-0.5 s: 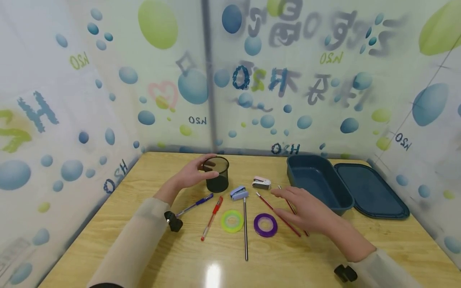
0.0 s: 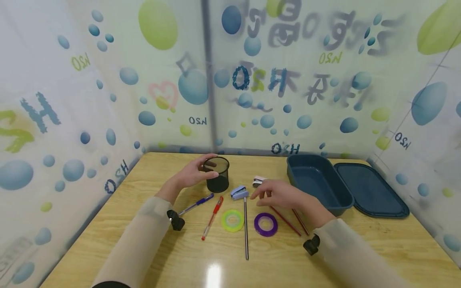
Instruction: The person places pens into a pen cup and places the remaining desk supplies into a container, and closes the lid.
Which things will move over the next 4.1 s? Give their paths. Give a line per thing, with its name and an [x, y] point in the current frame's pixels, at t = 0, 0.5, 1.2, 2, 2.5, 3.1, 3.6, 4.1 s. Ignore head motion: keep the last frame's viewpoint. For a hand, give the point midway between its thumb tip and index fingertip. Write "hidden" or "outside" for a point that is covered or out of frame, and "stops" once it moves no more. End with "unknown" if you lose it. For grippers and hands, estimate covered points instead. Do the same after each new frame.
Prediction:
black pencil: [246, 229] [246, 229] [245, 234] [247, 234] [243, 231] [240, 230] [235, 216] [239, 210]
right hand: [251, 202] [242, 206] [245, 211] [249, 212] [250, 211] [250, 209] [251, 205] [253, 199]

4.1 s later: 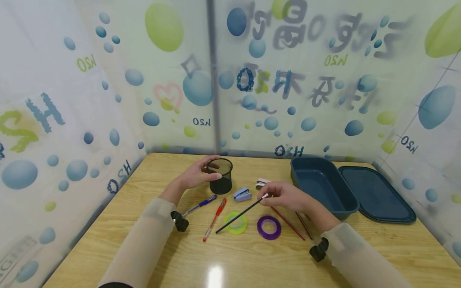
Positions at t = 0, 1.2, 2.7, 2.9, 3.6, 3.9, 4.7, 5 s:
black pencil: [242, 213] [254, 173] [229, 168] stops
right hand: [256, 201] [263, 159] [235, 158] [234, 160] [243, 167] [245, 174] [224, 197] [221, 200]

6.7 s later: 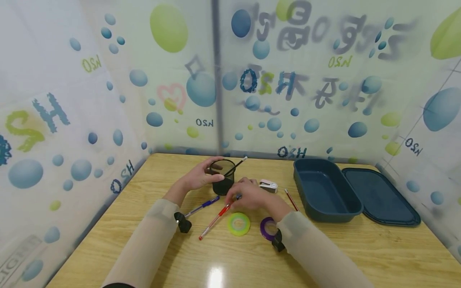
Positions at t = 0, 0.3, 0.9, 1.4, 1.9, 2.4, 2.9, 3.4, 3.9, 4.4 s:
red gel pen: [215, 221] [217, 220] [221, 216] [232, 198] [243, 171] [239, 165] [233, 170] [231, 172] stops
right hand: [224, 207] [225, 206] [230, 202] [244, 188] [258, 167] [251, 160] [239, 161] [238, 164] [246, 168] [259, 179]

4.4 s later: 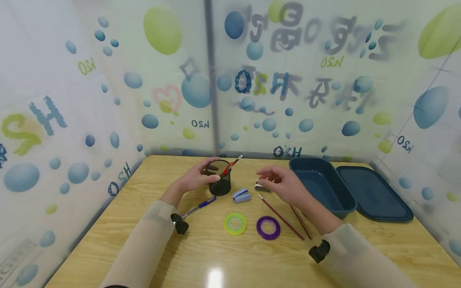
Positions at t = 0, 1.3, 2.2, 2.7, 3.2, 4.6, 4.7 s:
right hand: [254, 178] [293, 233] [278, 213] [263, 203] [261, 204] [261, 198] [261, 197]

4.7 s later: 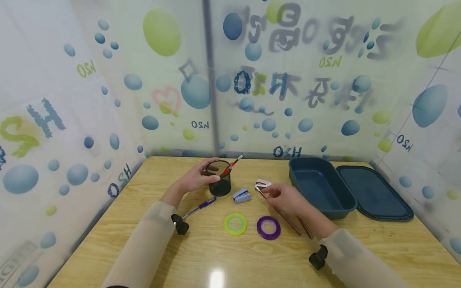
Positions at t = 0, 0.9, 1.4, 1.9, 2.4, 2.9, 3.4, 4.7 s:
red pencil: [278, 211] [272, 194] [258, 181] [247, 164] [242, 158] [236, 164] [229, 170] [230, 170]
right hand: [261, 197] [261, 179] [255, 167] [251, 155] [250, 150] [242, 156] [239, 162] [212, 199]

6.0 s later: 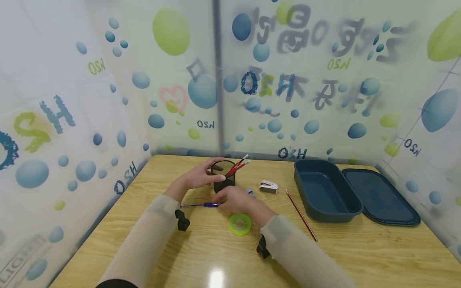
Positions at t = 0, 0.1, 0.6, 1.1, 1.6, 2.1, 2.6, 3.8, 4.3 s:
blue gel pen: [201, 206] [201, 205] [201, 207] [204, 208] [216, 207] [228, 201] [236, 196] [241, 162] [232, 172]
right hand: [211, 206] [211, 207] [212, 210] [215, 209] [225, 202] [237, 193] [244, 186] [249, 150] [242, 156]

